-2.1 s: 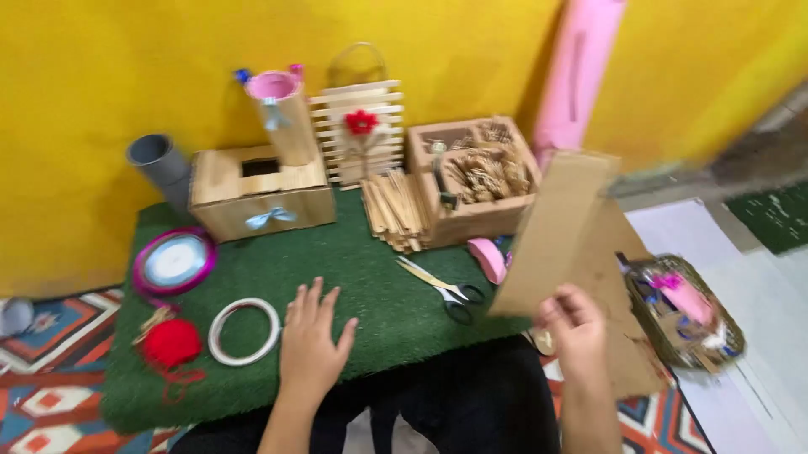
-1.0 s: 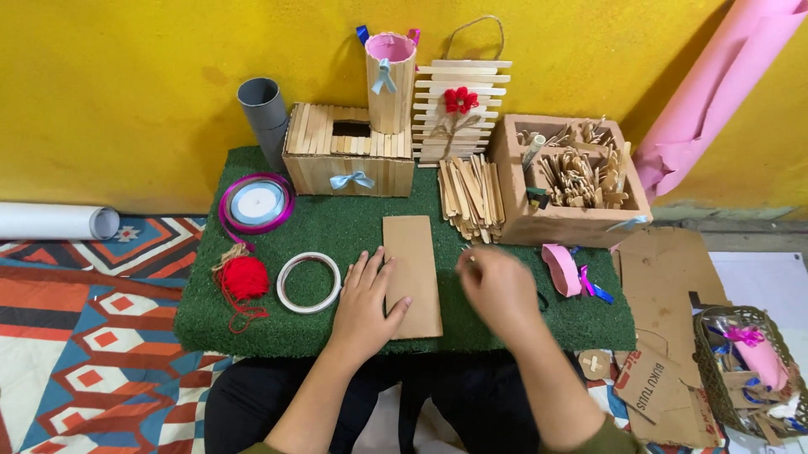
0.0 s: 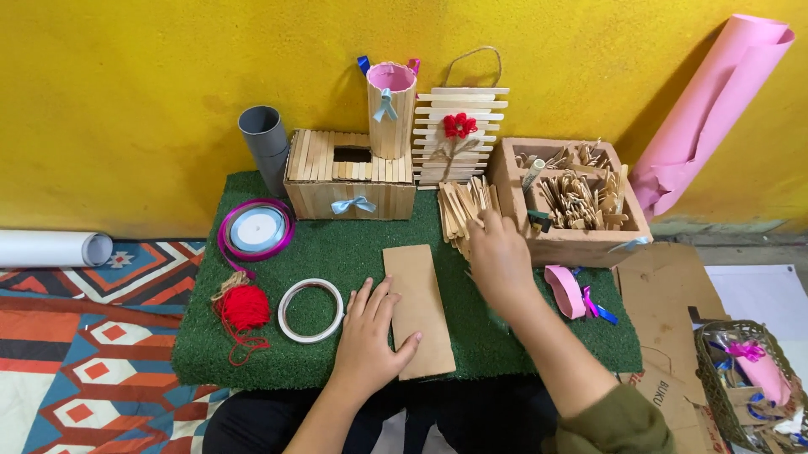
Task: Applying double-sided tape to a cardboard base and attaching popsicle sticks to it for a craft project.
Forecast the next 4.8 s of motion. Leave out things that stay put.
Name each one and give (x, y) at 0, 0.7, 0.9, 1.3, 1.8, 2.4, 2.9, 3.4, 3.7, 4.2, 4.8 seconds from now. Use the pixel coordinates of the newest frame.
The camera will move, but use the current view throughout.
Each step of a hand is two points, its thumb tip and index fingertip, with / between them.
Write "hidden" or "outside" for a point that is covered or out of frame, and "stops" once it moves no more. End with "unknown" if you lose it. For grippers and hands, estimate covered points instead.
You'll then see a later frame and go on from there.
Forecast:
pale popsicle stick: hidden hidden hidden hidden (445, 211) (411, 266) (415, 277) (449, 262) (439, 260) stops
brown popsicle stick: hidden hidden hidden hidden hidden hidden hidden (412, 279) (409, 280) (409, 281) (437, 254)
left hand: (416, 336)/(399, 298) (415, 340)/(401, 304) (422, 340)/(402, 301) (435, 356)/(403, 303) (430, 355)/(413, 307) (419, 284)/(417, 274) (423, 296)/(427, 282) (412, 289)/(415, 282) (408, 289)/(408, 283) (408, 292)/(409, 287) (397, 288)/(400, 277)
right hand: (475, 240)/(473, 222) (446, 390)/(419, 322) (465, 355)/(444, 307) (467, 245)/(470, 244) (464, 239)/(463, 231) (427, 294)/(429, 288) (429, 307)/(436, 297) (468, 293)/(467, 285) (457, 283)/(462, 286) (464, 280)/(463, 280) (462, 284)/(460, 273)

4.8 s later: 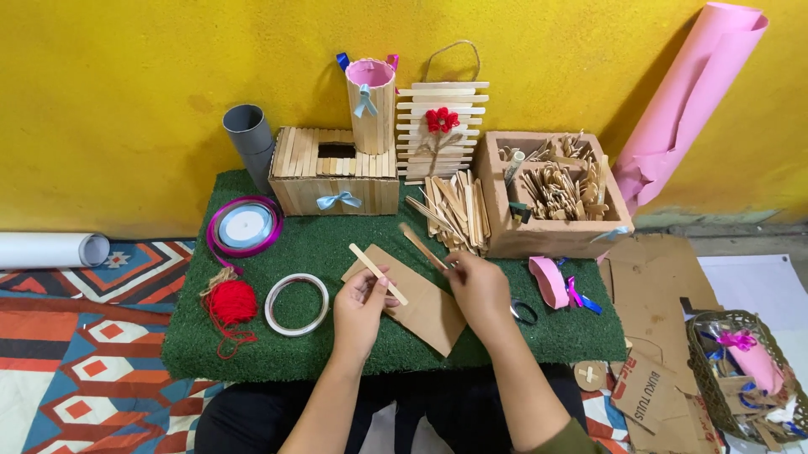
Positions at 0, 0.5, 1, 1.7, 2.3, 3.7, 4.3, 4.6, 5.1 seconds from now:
white tape roll: (297, 304) (297, 304) (297, 304) (297, 304) (297, 304) (290, 302) (346, 303) (341, 313) (332, 330)
black-handled scissors: (511, 306) (511, 306) (511, 306) (511, 306) (511, 306) (511, 306) (511, 306) (511, 306) (492, 303)
pale popsicle stick: (425, 250) (428, 246) (418, 267) (406, 263) (417, 247) (409, 254) stops
brown popsicle stick: (424, 247) (405, 256) stops
pale popsicle stick: (379, 274) (378, 274) (380, 279) (380, 283) (379, 282) (421, 254) (421, 262) stops
left hand: (384, 280)/(387, 269) (384, 282)/(383, 265) (387, 285)/(384, 274) (387, 289)/(384, 278) (386, 287)/(380, 275) (318, 320)/(312, 314) (352, 342)/(345, 310) (358, 348)/(344, 318) (324, 340)/(323, 315)
right hand: (448, 276)/(446, 265) (437, 273)/(433, 257) (422, 298)/(434, 293) (437, 282)/(439, 286) (435, 269)/(437, 269) (442, 269)/(443, 257) (352, 329)/(353, 305) (361, 341)/(360, 333) (501, 317)/(495, 295)

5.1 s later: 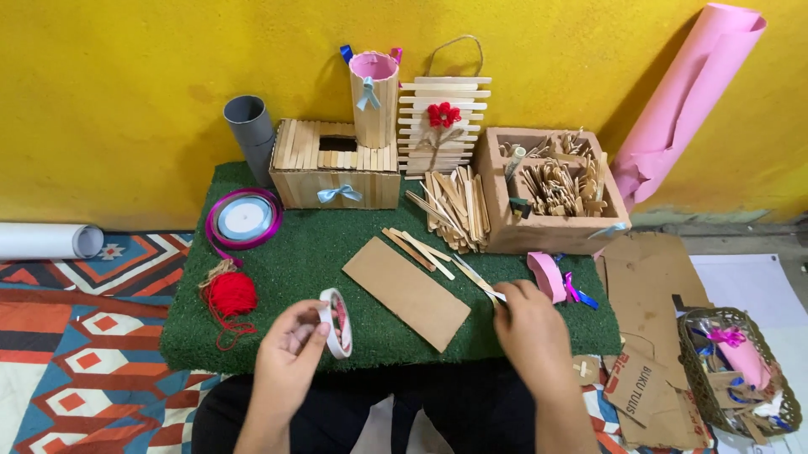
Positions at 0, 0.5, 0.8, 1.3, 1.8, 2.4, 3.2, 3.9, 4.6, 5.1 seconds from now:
rectangular cardboard piece: (407, 293) (407, 293) (407, 293) (407, 293) (407, 293) (407, 293) (407, 293) (407, 293) (420, 308) (407, 309)
white tape roll: (335, 323) (327, 316) (340, 332) (353, 339) (355, 352) (326, 348) (320, 311) (315, 284) (308, 282) (308, 282)
black-handled scissors: (494, 295) (507, 318) (492, 322) (398, 333) (401, 336) (512, 305) (496, 292) stops
white strip of tape: hidden hidden hidden hidden hidden (328, 305) (401, 310) (388, 271) (492, 237) (373, 261)
left hand: (326, 332)/(325, 307) (328, 336)/(319, 291) (340, 339)/(327, 279) (357, 355)/(367, 299) (361, 359)/(374, 311) (331, 338)/(325, 290) (370, 339)/(397, 297) (334, 295)/(346, 267) (378, 319)/(374, 287) (376, 315)/(370, 288)
right hand: (502, 310)/(497, 288) (529, 342)/(519, 317) (510, 349)/(479, 308) (434, 363)/(409, 335) (420, 364)/(410, 339) (507, 332)/(523, 312) (411, 319)/(408, 312) (405, 332)/(401, 283) (518, 250)/(512, 237) (391, 251)/(390, 255)

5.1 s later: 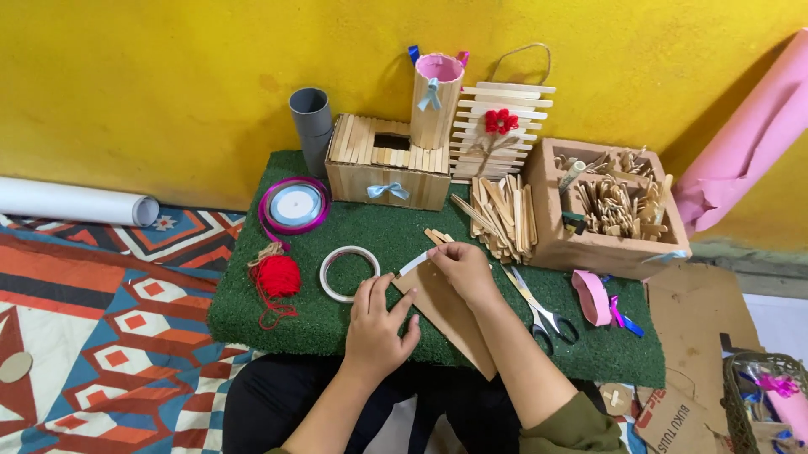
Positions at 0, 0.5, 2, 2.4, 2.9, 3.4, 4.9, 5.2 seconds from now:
black-handled scissors: (537, 309) (537, 309) (537, 309) (537, 309) (537, 309) (537, 309) (540, 319) (551, 336)
white strip of tape: (414, 262) (411, 269) (409, 270) (408, 270) (406, 274) (433, 256) (428, 318) (414, 310)
left hand: (414, 317)/(411, 289) (414, 316)/(411, 289) (413, 317)/(410, 290) (413, 318)/(410, 290) (414, 319)/(410, 294) (414, 319)/(399, 284) (423, 328)/(424, 304) (413, 313)/(409, 295)
right hand: (434, 254)/(431, 259) (429, 258)/(429, 266) (422, 264)/(424, 271) (421, 265)/(425, 272) (418, 265)/(422, 267) (455, 246)/(450, 248) (552, 351)/(560, 320) (573, 368)/(563, 333)

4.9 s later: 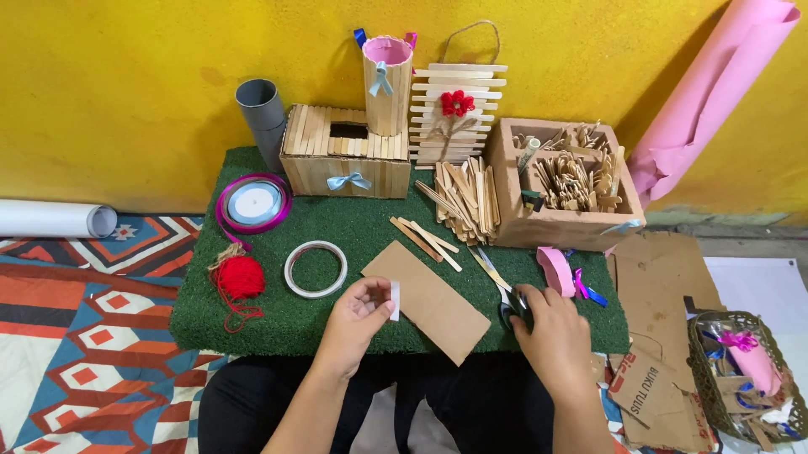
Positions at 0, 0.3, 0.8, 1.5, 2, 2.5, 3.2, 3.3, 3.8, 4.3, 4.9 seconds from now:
black-handled scissors: (505, 290) (516, 306) (435, 338) (423, 342) (514, 290) (507, 285) stops
white strip of tape: (395, 300) (380, 293) (395, 291) (401, 294) (358, 278) (397, 293) (377, 277) (376, 277) (373, 274) stops
left hand: (390, 310)/(391, 287) (379, 297)/(374, 279) (394, 301)/(384, 276) (400, 307)/(390, 279) (359, 290)/(347, 268) (402, 316)/(386, 279) (357, 298)/(353, 270) (357, 294)/(358, 270) (360, 297)/(361, 267) (358, 301)/(362, 265) (357, 309)/(364, 275)
right hand: (518, 320)/(522, 289) (537, 334)/(527, 302) (425, 401)/(436, 341) (407, 384)/(413, 345) (497, 315)/(529, 295) (433, 301)/(425, 291) (379, 273)/(386, 277) (379, 271)/(385, 275) stops

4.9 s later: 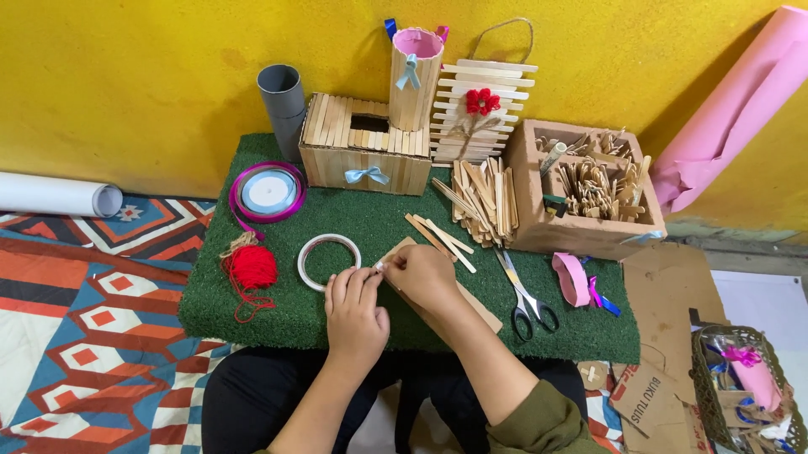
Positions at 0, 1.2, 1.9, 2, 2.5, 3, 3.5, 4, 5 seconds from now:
rectangular cardboard piece: (438, 299) (438, 299) (438, 299) (438, 299) (447, 293) (458, 290) (459, 289) (457, 291) (437, 297)
white tape roll: (330, 262) (330, 262) (330, 262) (330, 262) (330, 262) (330, 262) (330, 262) (330, 262) (358, 275)
white strip of tape: (384, 271) (386, 273) hidden hidden hidden hidden hidden (409, 294) (409, 294)
left hand: (371, 310)/(380, 276) (372, 307)/(381, 288) (376, 307)/(380, 287) (377, 306)/(381, 286) (373, 305)/(381, 273) (378, 305)/(385, 272) (380, 304)/(391, 275) (378, 305)/(392, 275) (362, 301)/(359, 283)
right hand: (390, 269)/(395, 275) (388, 268)/(393, 275) (389, 270)/(393, 279) (390, 268)/(394, 280) (394, 275)/(399, 281) (406, 276)/(415, 280) (402, 279)/(409, 278) (447, 304)/(473, 299) (412, 308)/(421, 271)

